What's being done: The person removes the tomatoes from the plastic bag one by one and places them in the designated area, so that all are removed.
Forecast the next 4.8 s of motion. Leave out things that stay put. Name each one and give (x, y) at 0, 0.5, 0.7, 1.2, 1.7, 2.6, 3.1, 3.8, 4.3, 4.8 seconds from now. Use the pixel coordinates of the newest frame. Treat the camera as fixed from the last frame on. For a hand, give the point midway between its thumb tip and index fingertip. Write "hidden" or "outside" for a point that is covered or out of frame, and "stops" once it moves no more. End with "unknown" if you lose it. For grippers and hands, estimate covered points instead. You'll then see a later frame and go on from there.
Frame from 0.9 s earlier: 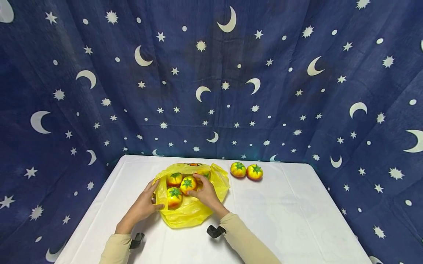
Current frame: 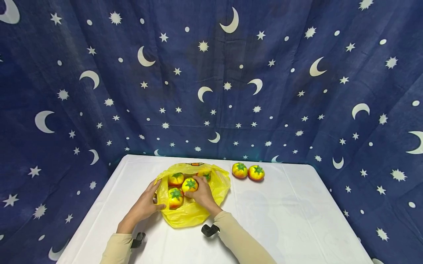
yellow-red tomato: (190, 186) (191, 187) (191, 186) (193, 184) (195, 183) (209, 179) (218, 178) (231, 180) (242, 178) (253, 176)
right hand: (189, 186) (189, 186) (189, 185) (190, 183) (192, 182) (207, 177) (216, 176) (230, 179) (241, 177) (253, 175)

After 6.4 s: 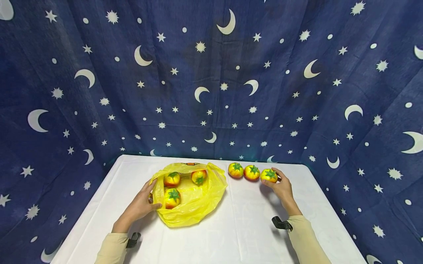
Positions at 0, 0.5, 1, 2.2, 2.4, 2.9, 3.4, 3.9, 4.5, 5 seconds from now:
right hand: (270, 175) (272, 177) (272, 176) (270, 174) (271, 173) (274, 170) (275, 164) (270, 159) (257, 160) (248, 166)

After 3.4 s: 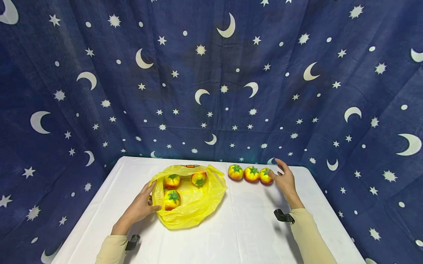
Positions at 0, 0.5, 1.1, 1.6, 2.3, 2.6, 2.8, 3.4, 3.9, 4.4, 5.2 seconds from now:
right hand: (275, 165) (270, 161) (257, 162) (248, 167) (225, 176) (215, 179) (209, 181) (193, 187) (183, 190) (176, 194) (173, 200)

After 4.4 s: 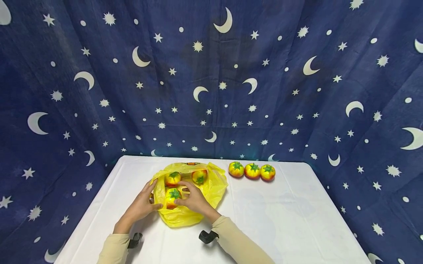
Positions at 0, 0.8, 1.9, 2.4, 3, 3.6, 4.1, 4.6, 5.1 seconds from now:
yellow-red tomato: (173, 198) (173, 198) (176, 194) (180, 188) (191, 181) (204, 181) (215, 182) (225, 180) (234, 179)
right hand: (176, 193) (173, 198) (177, 195) (181, 188) (193, 181) (207, 181) (217, 182) (229, 181) (237, 179)

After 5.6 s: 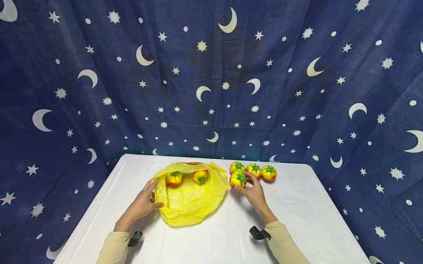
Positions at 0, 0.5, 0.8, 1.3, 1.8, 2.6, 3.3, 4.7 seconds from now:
right hand: (241, 180) (239, 183) (237, 183) (236, 184) (237, 183) (230, 172) (206, 180) (201, 175)

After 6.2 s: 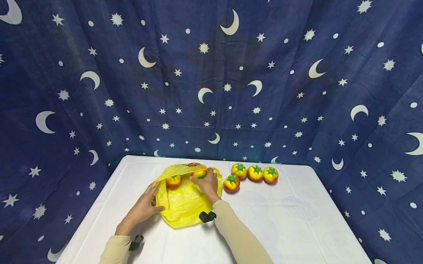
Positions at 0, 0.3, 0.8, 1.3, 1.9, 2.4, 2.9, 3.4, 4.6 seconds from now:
yellow-red tomato: (199, 173) (198, 175) (198, 174) (198, 175) (196, 178) (195, 179) (194, 178) (192, 181) (197, 180)
right hand: (201, 174) (201, 173) (202, 172) (201, 174) (198, 177) (196, 179) (195, 179) (193, 181) (198, 178)

